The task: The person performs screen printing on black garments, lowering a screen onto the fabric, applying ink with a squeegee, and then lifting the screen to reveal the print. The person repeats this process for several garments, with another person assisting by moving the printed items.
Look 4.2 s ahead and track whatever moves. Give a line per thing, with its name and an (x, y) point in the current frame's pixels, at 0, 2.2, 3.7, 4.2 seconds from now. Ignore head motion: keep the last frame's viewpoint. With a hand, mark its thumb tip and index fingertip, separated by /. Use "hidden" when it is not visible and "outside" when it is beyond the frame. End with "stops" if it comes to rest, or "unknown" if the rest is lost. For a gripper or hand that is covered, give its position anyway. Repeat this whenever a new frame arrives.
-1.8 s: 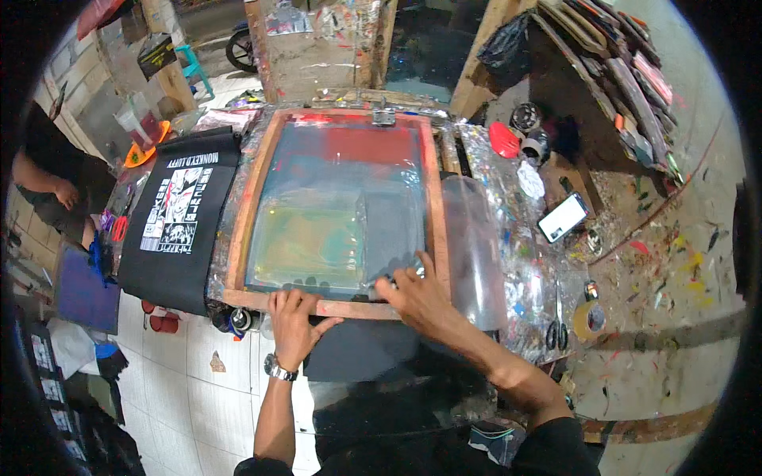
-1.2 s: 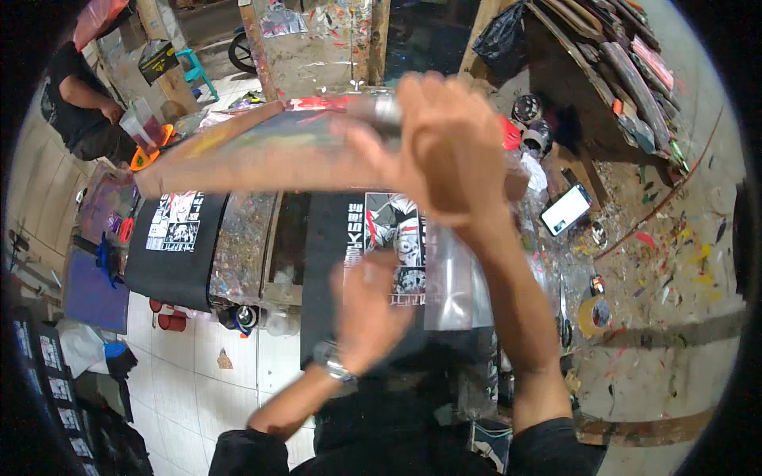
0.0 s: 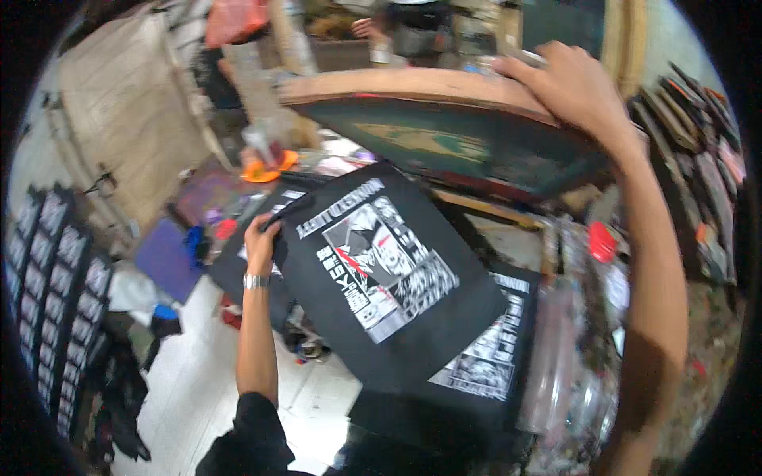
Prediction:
wooden screen printing frame: (458, 129) (459, 170) (458, 161) (454, 155)
clear plastic alignment film: (550, 357) (550, 357) (550, 357) (497, 357)
black printed fabric panel: (383, 271) (295, 272) stops
black printed fabric panel: (476, 351) (469, 352) (467, 353) (419, 424)
left hand: (279, 224)/(275, 216) (405, 396)/(416, 362) (408, 399)/(416, 359) (445, 384)/(447, 354)
right hand: (501, 72)/(529, 69) (472, 66)/(471, 55) (479, 67)/(487, 59) (477, 73)/(512, 73)

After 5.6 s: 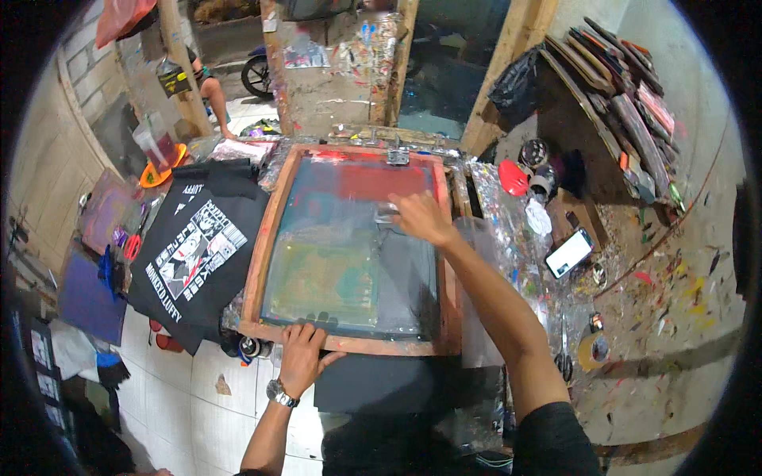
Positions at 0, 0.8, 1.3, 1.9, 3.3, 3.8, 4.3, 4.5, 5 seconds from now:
wooden screen printing frame: (354, 248) (353, 247) (355, 213) (346, 103) hidden (379, 90) (367, 91) (361, 98) (364, 100)
small squeegee: (395, 214) (401, 326) (410, 194) (460, 32) hidden hidden hidden hidden hidden
clear plastic alignment film: (479, 297) (479, 297) (479, 297) (479, 297) (479, 297) (447, 298) (424, 299) stops
black printed fabric panel: (387, 378) (387, 378) (387, 378) (411, 281) (249, 400) stops
left hand: (340, 356)/(322, 341) (336, 357)/(318, 341) (369, 308)/(345, 287) (354, 216)/(356, 204) (268, 400)/(261, 389) (394, 346)/(391, 319) (361, 348)/(355, 309) stops
right hand: (391, 224)/(388, 206) (401, 331)/(397, 320) (385, 217)/(435, 193) (430, 24)/(474, 35) unknown

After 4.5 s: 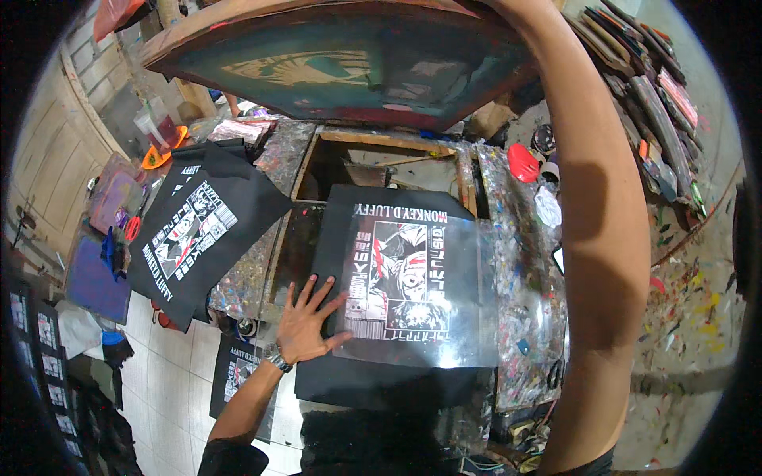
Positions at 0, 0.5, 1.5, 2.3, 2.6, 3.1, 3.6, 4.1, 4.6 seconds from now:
wooden screen printing frame: (345, 65) (352, 69) (347, 71) (352, 70) (342, 66) (346, 224) (352, 229) (344, 232) (318, 203)
small squeegee: hidden hidden hidden hidden hidden (390, 287) (402, 218) (397, 311) (404, 203)
clear plastic alignment film: (417, 289) (417, 289) (417, 289) (417, 289) (428, 293) (395, 303) stops
black printed fabric panel: (396, 286) (401, 286) (397, 285) (398, 284) (369, 378) stops
left hand: (352, 337)/(349, 294) (353, 337)/(351, 294) (352, 340)/(346, 294) (353, 340)/(347, 293) (374, 324)/(369, 292) (305, 320)/(301, 300) (336, 342)/(319, 323) (332, 344)/(314, 326) (359, 299)/(336, 276)
right hand: outside outside outside outside outside (375, 294)/(397, 276) (406, 227)/(404, 214) (398, 309)/(393, 300) (379, 226)/(433, 208)

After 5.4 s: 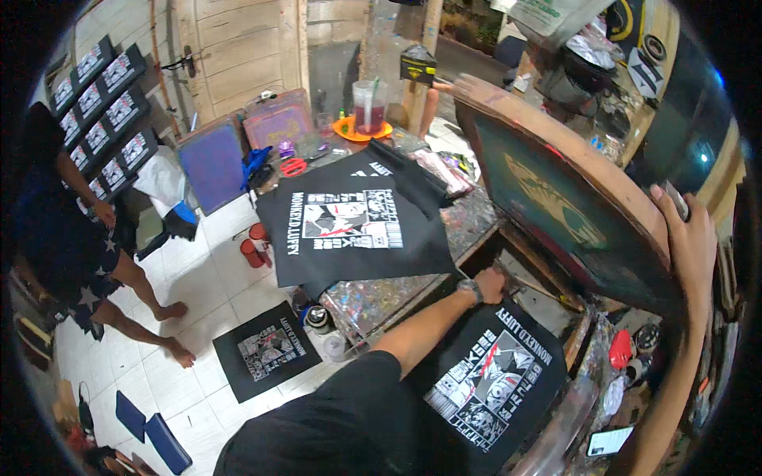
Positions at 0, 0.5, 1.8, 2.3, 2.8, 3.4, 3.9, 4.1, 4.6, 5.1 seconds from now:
wooden screen printing frame: (566, 200) (593, 212) hidden (592, 172) (593, 178) (589, 179) (581, 202) (588, 207) (594, 213) (595, 214)
small squeegee: (675, 200) (678, 169) hidden hidden hidden hidden hidden hidden hidden hidden
black printed fabric panel: (491, 378) (434, 352) (427, 343) (418, 336) (430, 341) (430, 332) (349, 218) (358, 226) stops
black printed fabric panel: hidden (520, 351) (520, 351) (520, 351) (520, 351) (520, 351) (520, 351) (479, 379) (485, 385) (490, 391)
left hand: (496, 293)/(499, 285) (375, 260)/(370, 245) (351, 271)/(338, 250) (357, 269)/(339, 246) (363, 273)/(341, 251) (384, 260)/(382, 249) (252, 183)/(240, 172) (404, 377)/(425, 340) unknown
right hand: (659, 191)/(687, 196) (666, 177)/(656, 153) unknown

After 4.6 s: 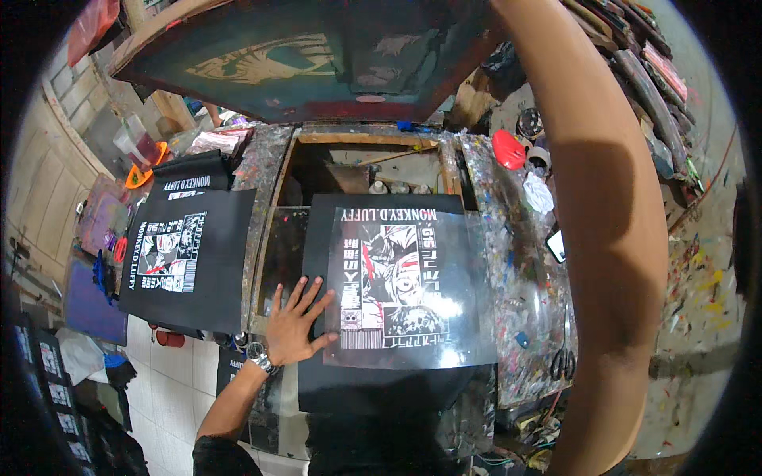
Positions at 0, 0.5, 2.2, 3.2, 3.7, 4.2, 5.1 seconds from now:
wooden screen printing frame: (312, 59) (318, 59) (325, 68) (316, 66) (317, 93) (334, 234) (327, 232)
small squeegee: hidden hidden hidden hidden hidden (386, 304) (367, 247)
black printed fabric panel: (380, 288) (390, 288) (383, 286) (383, 285) (352, 381) stops
right hand: outside outside outside outside (304, 41)/(367, 24) (382, 318)/(385, 307) (373, 253)/(362, 234)

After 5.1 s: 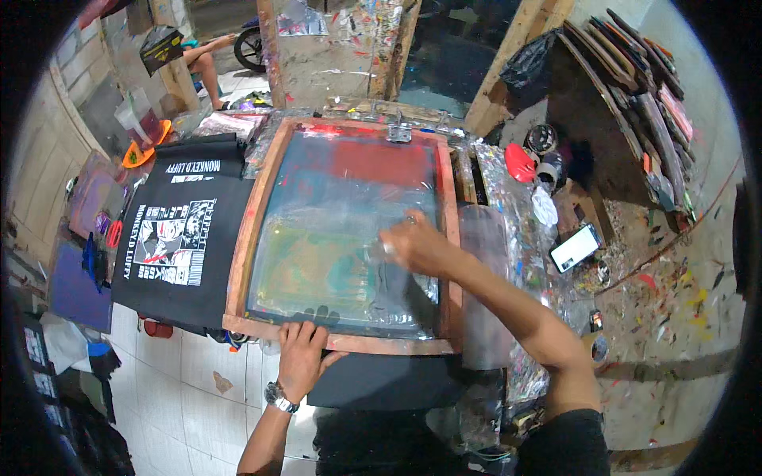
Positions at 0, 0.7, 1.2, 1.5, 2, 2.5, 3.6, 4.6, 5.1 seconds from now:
wooden screen printing frame: (348, 230) (345, 236) (378, 226) (377, 98) (376, 60) (371, 47) (374, 31) (378, 26) (362, 36)
small squeegee: (387, 248) (390, 299) (433, 293) (473, 27) outside outside hidden hidden hidden
clear plastic alignment film: (486, 286) (486, 286) (486, 286) (469, 283) (515, 294) stops
black printed fabric panel: (387, 378) (387, 378) (387, 378) (387, 378) (395, 286) (399, 317) (401, 309) (147, 230) (147, 230)
black printed fabric panel: hidden hidden hidden hidden hidden hidden (174, 209) (189, 258) (197, 228)
left hand: (341, 354)/(322, 339) (340, 353)/(318, 340) (346, 321)/(320, 293) (466, 367)/(457, 332) (330, 248)/(318, 219) (410, 347)/(396, 316) (343, 254)/(338, 244) (221, 251)/(198, 236) (201, 235)/(194, 236)
right hand: (392, 254)/(382, 234) (405, 300)/(398, 289) (396, 303)/(442, 285) (431, 45)/(497, 54) outside outside outside outside outside

